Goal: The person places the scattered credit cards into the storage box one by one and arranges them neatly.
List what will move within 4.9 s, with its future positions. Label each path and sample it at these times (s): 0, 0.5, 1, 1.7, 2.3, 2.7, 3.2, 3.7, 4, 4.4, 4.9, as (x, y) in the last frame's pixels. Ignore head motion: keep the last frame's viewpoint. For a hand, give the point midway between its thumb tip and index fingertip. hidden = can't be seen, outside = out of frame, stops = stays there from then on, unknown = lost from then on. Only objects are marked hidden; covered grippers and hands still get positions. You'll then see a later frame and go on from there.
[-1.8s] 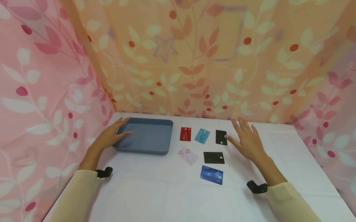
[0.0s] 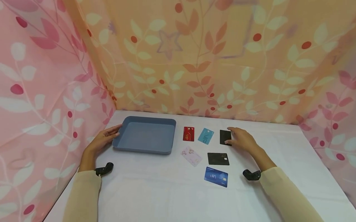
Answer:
black credit card: (225, 138) (225, 137) (226, 137) (230, 138) (231, 141) (228, 139) (217, 134) (201, 135) (192, 133) (180, 133) (167, 133)
right hand: (227, 136) (226, 138) (227, 138) (236, 135) (240, 138) (237, 137) (227, 133) (212, 134) (203, 133) (189, 133) (176, 133)

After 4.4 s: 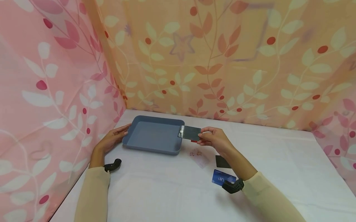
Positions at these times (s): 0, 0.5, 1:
black credit card: (190, 133) (176, 133) (165, 128)
right hand: (198, 134) (185, 133) (173, 128)

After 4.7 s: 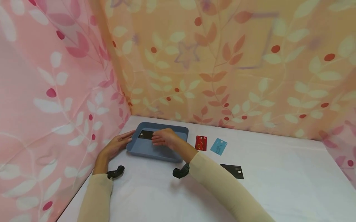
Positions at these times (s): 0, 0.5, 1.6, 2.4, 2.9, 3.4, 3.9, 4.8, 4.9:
right hand: (152, 135) (161, 135) (189, 155) (203, 163) (202, 168) (204, 171) (203, 170) (201, 167) (202, 166)

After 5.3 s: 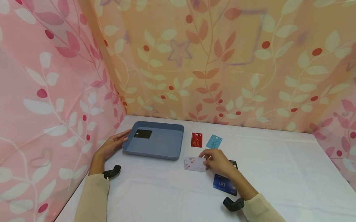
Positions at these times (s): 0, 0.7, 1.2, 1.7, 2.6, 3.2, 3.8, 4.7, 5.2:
pink floral credit card: (195, 164) (193, 158) (192, 157) (186, 155) (178, 149) (170, 145) (165, 140) (156, 134) (159, 130)
right hand: (201, 161) (200, 155) (198, 154) (193, 153) (184, 146) (178, 142) (173, 139) (164, 131) (165, 128)

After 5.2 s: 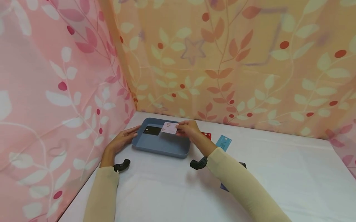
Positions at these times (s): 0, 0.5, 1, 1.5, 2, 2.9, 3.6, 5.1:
right hand: (175, 126) (175, 126) (172, 128) (172, 129) (172, 130) (174, 129) (173, 130) (188, 141)

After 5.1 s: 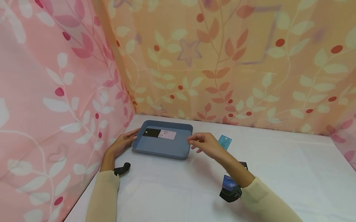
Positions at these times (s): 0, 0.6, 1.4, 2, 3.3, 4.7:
right hand: (188, 142) (211, 152) (234, 154) (239, 167) (240, 172) (241, 167)

